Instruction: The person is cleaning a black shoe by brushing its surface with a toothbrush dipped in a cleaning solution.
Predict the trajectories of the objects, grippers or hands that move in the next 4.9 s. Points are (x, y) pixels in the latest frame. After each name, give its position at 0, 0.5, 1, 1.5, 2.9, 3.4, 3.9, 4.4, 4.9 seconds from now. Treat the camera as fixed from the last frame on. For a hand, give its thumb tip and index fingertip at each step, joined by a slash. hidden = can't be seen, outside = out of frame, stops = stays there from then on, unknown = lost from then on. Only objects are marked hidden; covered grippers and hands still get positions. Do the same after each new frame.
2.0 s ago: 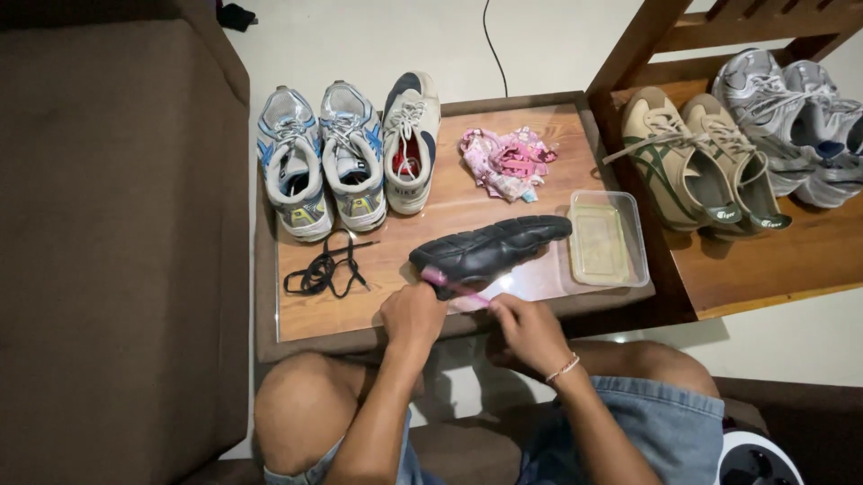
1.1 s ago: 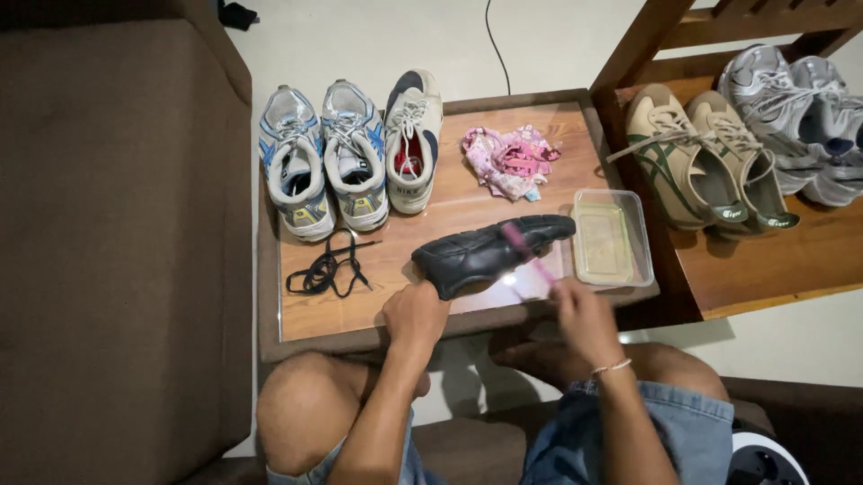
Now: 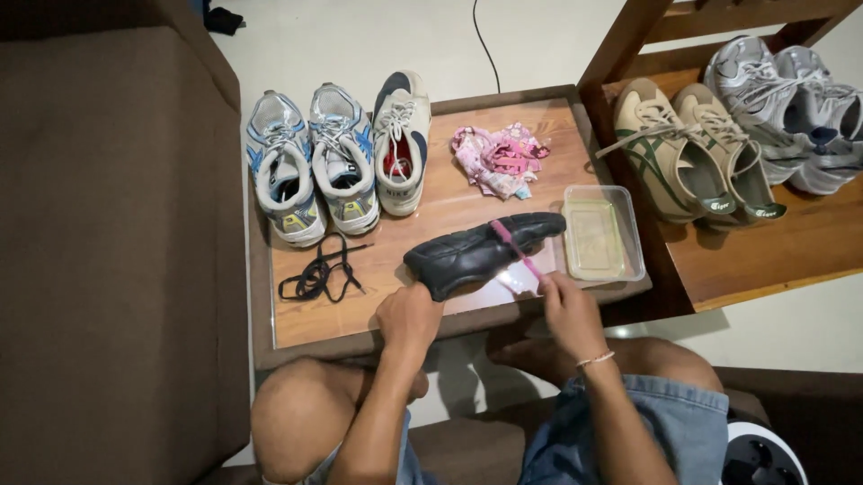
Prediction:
black shoe: (481, 249) (482, 251) (478, 245) (454, 251) (468, 265) (451, 262) (466, 271) (475, 269) (473, 266)
pink toothbrush: (522, 256) (503, 268) (496, 274) (520, 248) (587, 270) (493, 291) (526, 268) (511, 291) (534, 272)
left hand: (437, 299)/(425, 309) (436, 296)/(423, 309) (437, 295)/(421, 311) (415, 300)/(388, 302) (426, 264)/(428, 277) (394, 273)/(400, 255) (424, 285)/(430, 278) (447, 294)/(445, 289) (438, 286)/(439, 282)
right hand: (535, 288)/(531, 291) (524, 293)/(518, 301) (528, 290)/(519, 298) (537, 276)/(528, 289) (594, 291)/(574, 298) (521, 318)/(507, 302) (545, 298)/(534, 282) (541, 302)/(529, 291) (552, 297)/(541, 286)

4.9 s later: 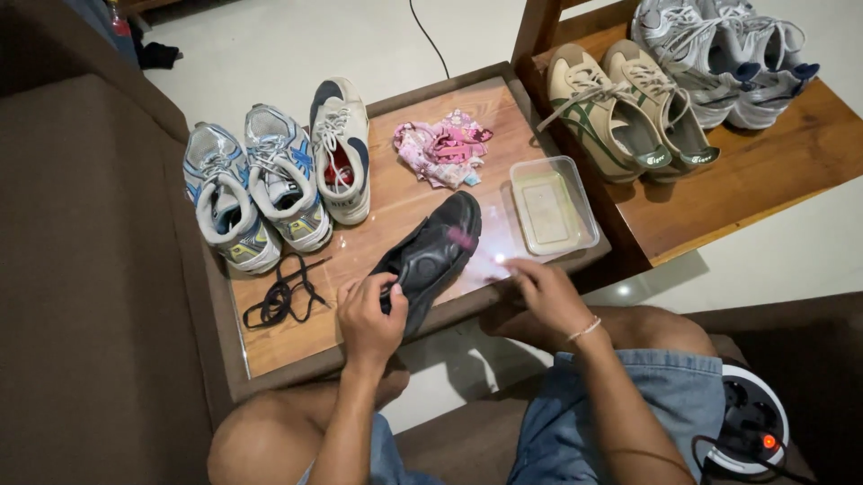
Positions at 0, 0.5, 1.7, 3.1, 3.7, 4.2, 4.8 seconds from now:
pink toothbrush: (489, 255) (485, 249) (477, 264) (552, 227) (540, 223) (473, 272) (464, 272)
right hand: (511, 276)/(499, 266) (506, 273)/(495, 262) (497, 283)/(484, 277) (565, 249)/(556, 229) (552, 252)/(541, 229) (518, 286)/(496, 269) (504, 288)/(483, 271)

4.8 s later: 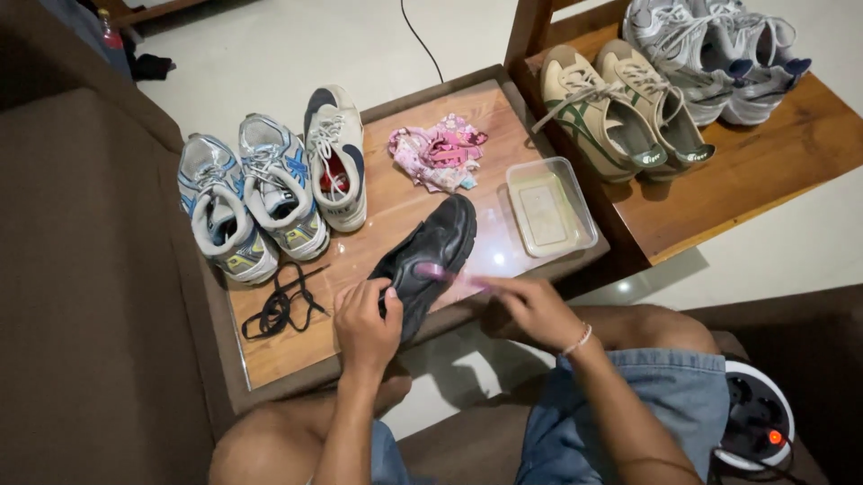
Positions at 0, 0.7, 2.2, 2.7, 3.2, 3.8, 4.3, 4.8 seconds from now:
pink toothbrush: (458, 278) (480, 250) (462, 276) (448, 300) (461, 270) (468, 266) (480, 253) (472, 268)
right hand: (499, 292)/(477, 276) (501, 271)/(487, 256) (490, 287)/(472, 275) (479, 295)/(461, 289) (482, 286)/(468, 287) (486, 285)/(477, 287) (496, 278)/(486, 276) (496, 278)/(486, 279)

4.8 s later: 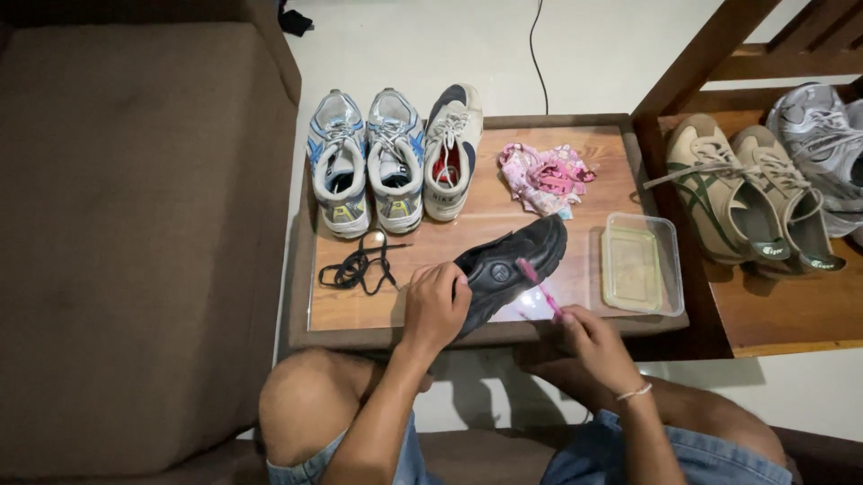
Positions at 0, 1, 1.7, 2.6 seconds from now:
pink toothbrush: (546, 294) (553, 283) (555, 287) (572, 274)

